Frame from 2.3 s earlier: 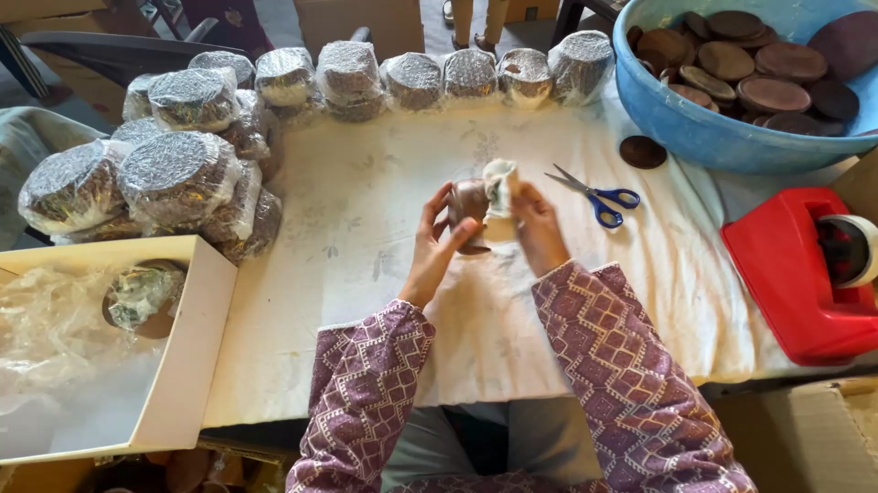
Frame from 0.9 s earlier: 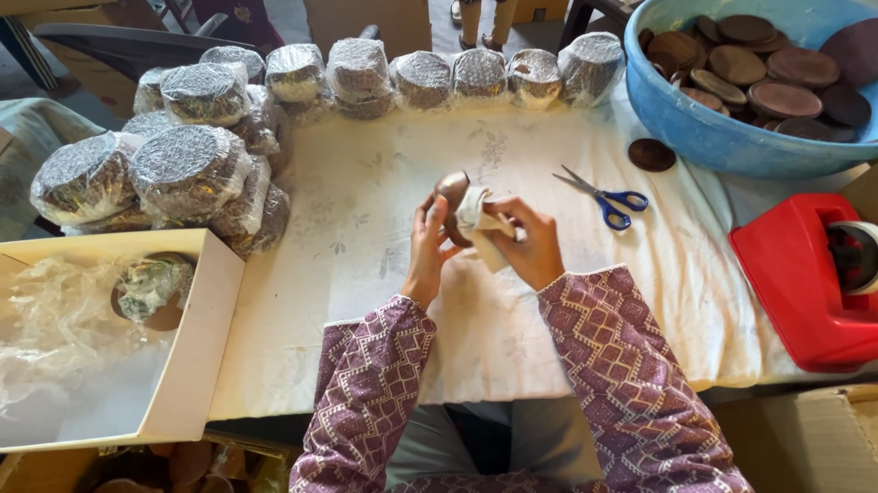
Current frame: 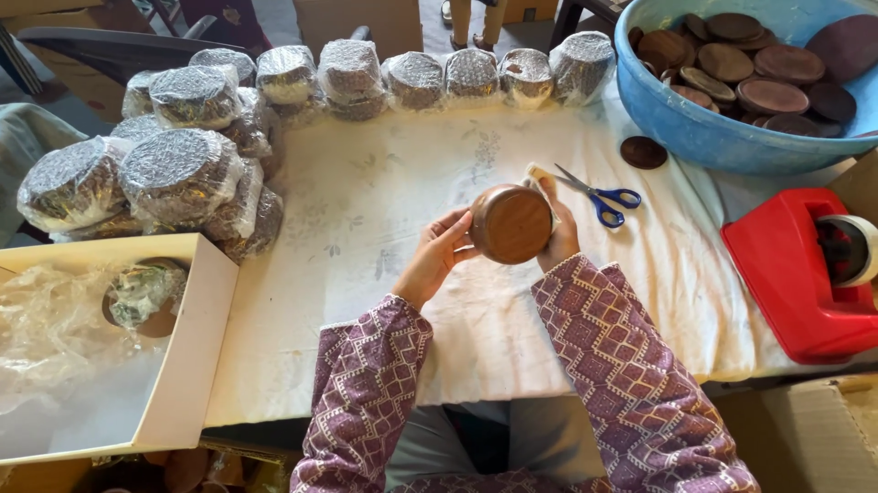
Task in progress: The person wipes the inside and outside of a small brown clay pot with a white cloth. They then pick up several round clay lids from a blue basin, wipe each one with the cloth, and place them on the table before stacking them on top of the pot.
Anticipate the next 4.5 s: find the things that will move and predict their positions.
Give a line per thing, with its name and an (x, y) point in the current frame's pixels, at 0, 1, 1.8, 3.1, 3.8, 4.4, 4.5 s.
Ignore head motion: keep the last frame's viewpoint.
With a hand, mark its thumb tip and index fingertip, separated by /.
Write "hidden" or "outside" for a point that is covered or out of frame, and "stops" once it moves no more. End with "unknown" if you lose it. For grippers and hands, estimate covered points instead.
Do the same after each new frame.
small brown clay pot: (512, 225) (483, 218) (479, 208) (443, 191) stops
white wiping cloth: (542, 182) (509, 246) (518, 234) (481, 230) (493, 261) (550, 258) (555, 246)
blue-handled scissors: (598, 196) (598, 196) (598, 196) (618, 202) (675, 236) (687, 232) (687, 232)
left hand: (466, 215)/(484, 208) (483, 239)/(483, 224) (497, 250)/(496, 232) (468, 241)/(484, 203) (486, 256)/(502, 251) (579, 248)/(567, 266) (577, 232)/(582, 239)
right hand: (552, 188)/(528, 181) (516, 202)/(485, 205) (532, 194)/(497, 200) (560, 189)/(566, 165) (671, 230)/(684, 214) outside outside

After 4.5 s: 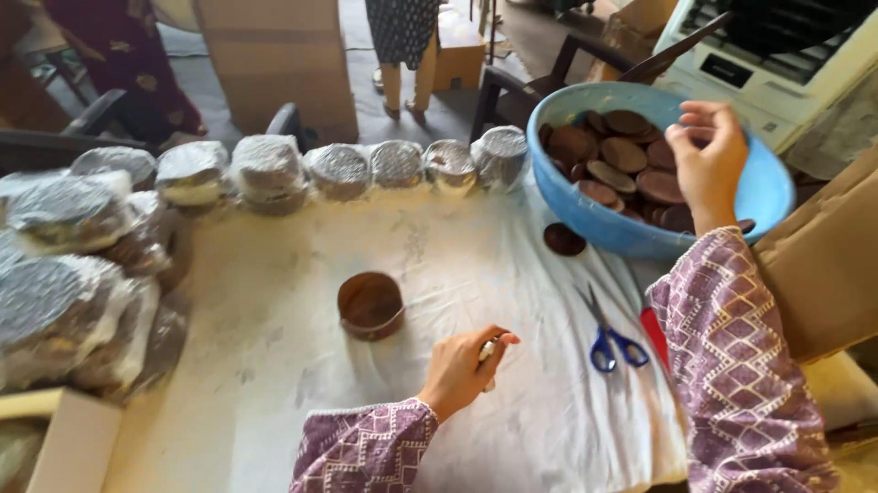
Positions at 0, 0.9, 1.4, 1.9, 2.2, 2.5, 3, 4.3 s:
right hand: (679, 125)/(692, 105) (555, 169)/(565, 131) (578, 189)/(570, 140) (596, 196)/(591, 172) (594, 140)/(612, 135) (575, 161)/(587, 154) (583, 126)/(590, 110) (593, 142)/(635, 94)

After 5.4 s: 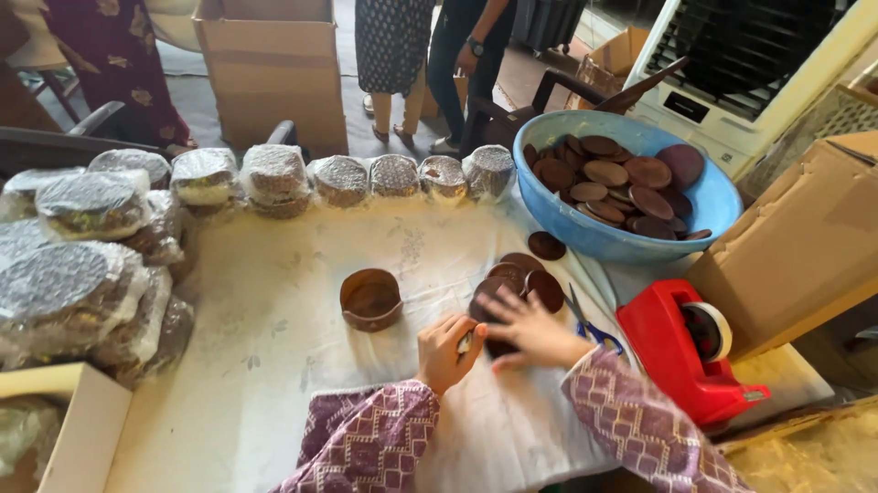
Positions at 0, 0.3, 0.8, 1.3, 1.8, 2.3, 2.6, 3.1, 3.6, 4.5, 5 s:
white wiping cloth: (465, 342) (466, 328) (522, 264) (560, 265) (548, 268) (465, 295) (458, 279) (396, 314) (411, 319) (431, 292) (390, 317)
round brown clay lid: (494, 299) (515, 274) (514, 299) (512, 286) (440, 319) (399, 328) (394, 320) (386, 332) (406, 335) (410, 332) (402, 347)
left hand: (485, 326)/(474, 331) (485, 315)/(477, 315) (465, 274)/(445, 259) (512, 314)/(490, 264) (462, 303)/(442, 297) (363, 315)/(415, 313) (364, 304)/(394, 281) (365, 302)/(399, 279) (396, 315)/(422, 300) (381, 309)/(417, 302) (366, 314)/(419, 299)
right hand: (495, 373)/(476, 328) (497, 297)/(504, 265) (536, 274)/(534, 267) (576, 267)/(567, 265) (555, 269)/(556, 277) (474, 308)/(477, 275) (447, 285)/(454, 260) (407, 333)/(402, 293) (418, 322)/(421, 279) (433, 306)/(423, 303) (409, 332)/(402, 292)

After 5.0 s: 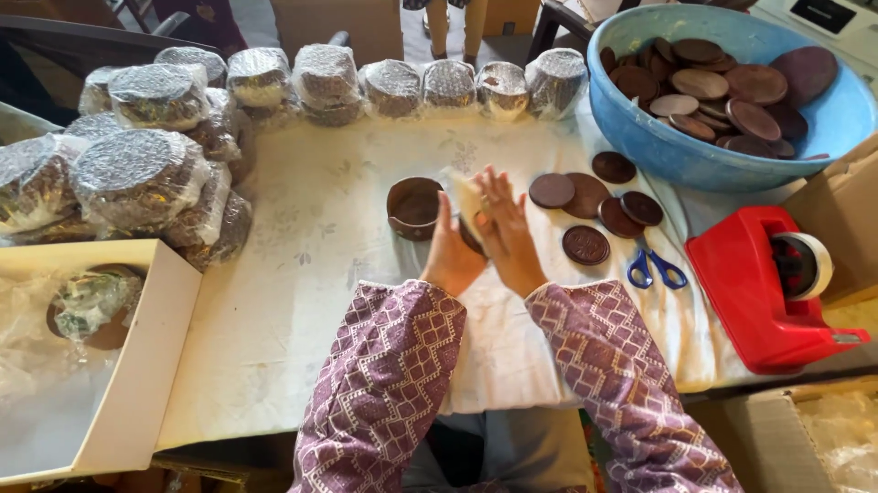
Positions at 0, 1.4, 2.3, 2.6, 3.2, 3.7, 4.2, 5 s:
white wiping cloth: (465, 199) (509, 192) (504, 189) (536, 182) (534, 179) (477, 195) (523, 195) (491, 189)
round brown clay lid: (471, 233) (483, 215) (489, 208) (518, 216) (508, 204) (485, 226) (495, 218) (490, 224)
left hand: (439, 196)/(493, 190) (523, 239)/(491, 173) (451, 194)/(493, 178) (548, 267)/(530, 197) (491, 207)/(501, 198) (444, 199)/(496, 183) (525, 243)/(507, 207) (443, 193)/(502, 183)
right hand: (482, 216)/(479, 176) (510, 204)/(489, 203) (505, 203)/(502, 188) (556, 185)/(517, 180) (530, 191)/(528, 185) (491, 207)/(495, 182) (521, 204)/(512, 203) (500, 211)/(509, 180)

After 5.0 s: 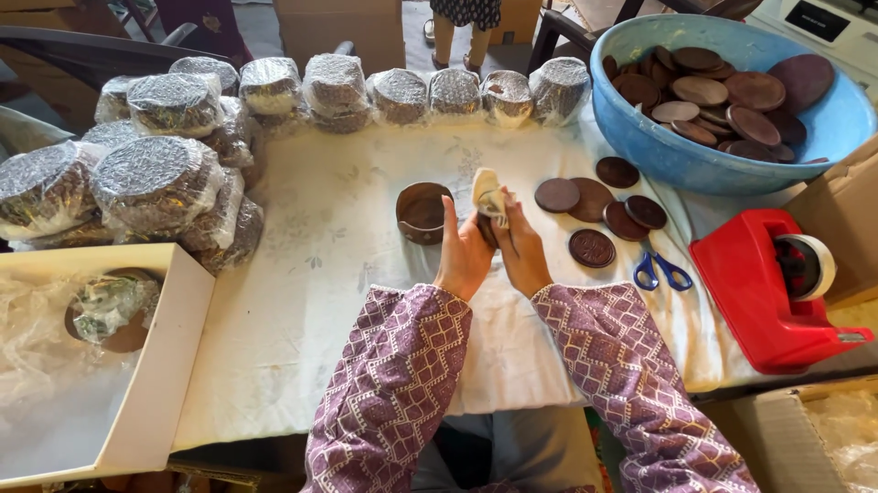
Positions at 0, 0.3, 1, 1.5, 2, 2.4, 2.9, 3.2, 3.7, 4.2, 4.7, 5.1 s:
white wiping cloth: (488, 196) (455, 215) (518, 201) (507, 184) (529, 177) (522, 195) (490, 198) (455, 212) (513, 204) (531, 193) (476, 205) (519, 187)
round brown clay lid: (487, 230) (489, 226) (495, 215) (503, 213) (518, 220) (503, 212) (494, 234) (494, 230) (494, 223) (501, 207) (488, 219) (501, 217)
left hand: (441, 200)/(499, 190) (422, 207)/(475, 189) (519, 246)/(480, 182) (481, 210)/(500, 194) (529, 261)/(520, 202) (524, 246)/(495, 192) (436, 204)/(501, 201) (410, 201)/(470, 185) (531, 262)/(508, 200) (494, 220)/(488, 194) (441, 201)/(493, 193) (508, 235)/(500, 199)
right hand: (497, 217)/(506, 186) (467, 233)/(470, 190) (522, 204)/(507, 200) (514, 204)/(507, 195) (552, 195)/(518, 197) (531, 199)/(516, 196) (504, 214)/(505, 192) (470, 235)/(469, 196) (531, 198)/(502, 194) (534, 198)/(527, 190) (490, 220)/(498, 186) (528, 203)/(516, 193)

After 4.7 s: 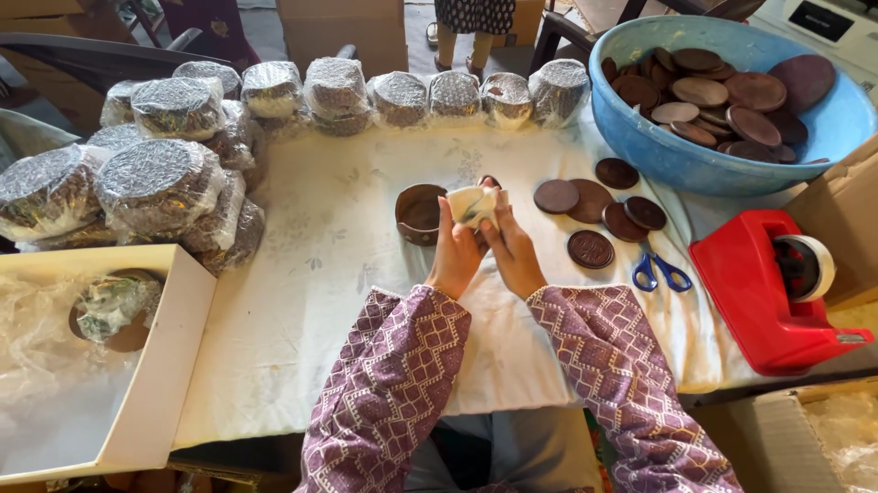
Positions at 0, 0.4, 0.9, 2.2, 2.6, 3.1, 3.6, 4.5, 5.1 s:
white wiping cloth: (473, 205) (517, 187) (538, 190) (540, 195) (550, 201) (489, 221) (486, 221) (511, 209) (535, 206)
round brown clay lid: (486, 219) (498, 217) (514, 213) (509, 208) (504, 207) (512, 214) (479, 198) (518, 214) (500, 209)
left hand: (438, 201)/(491, 193) (505, 234)/(497, 199) (530, 252)/(518, 204) (530, 254)/(507, 202) (494, 214)/(493, 192) (469, 211)/(494, 194) (439, 203)/(485, 186) (472, 215)/(513, 189) (511, 231)/(474, 187)
right hand: (487, 220)/(495, 186) (525, 203)/(514, 194) (546, 190)/(526, 184) (534, 200)/(513, 195) (532, 199)/(530, 187) (485, 230)/(498, 186) (478, 231)/(488, 202) (496, 222)/(517, 184) (525, 205)/(518, 202)

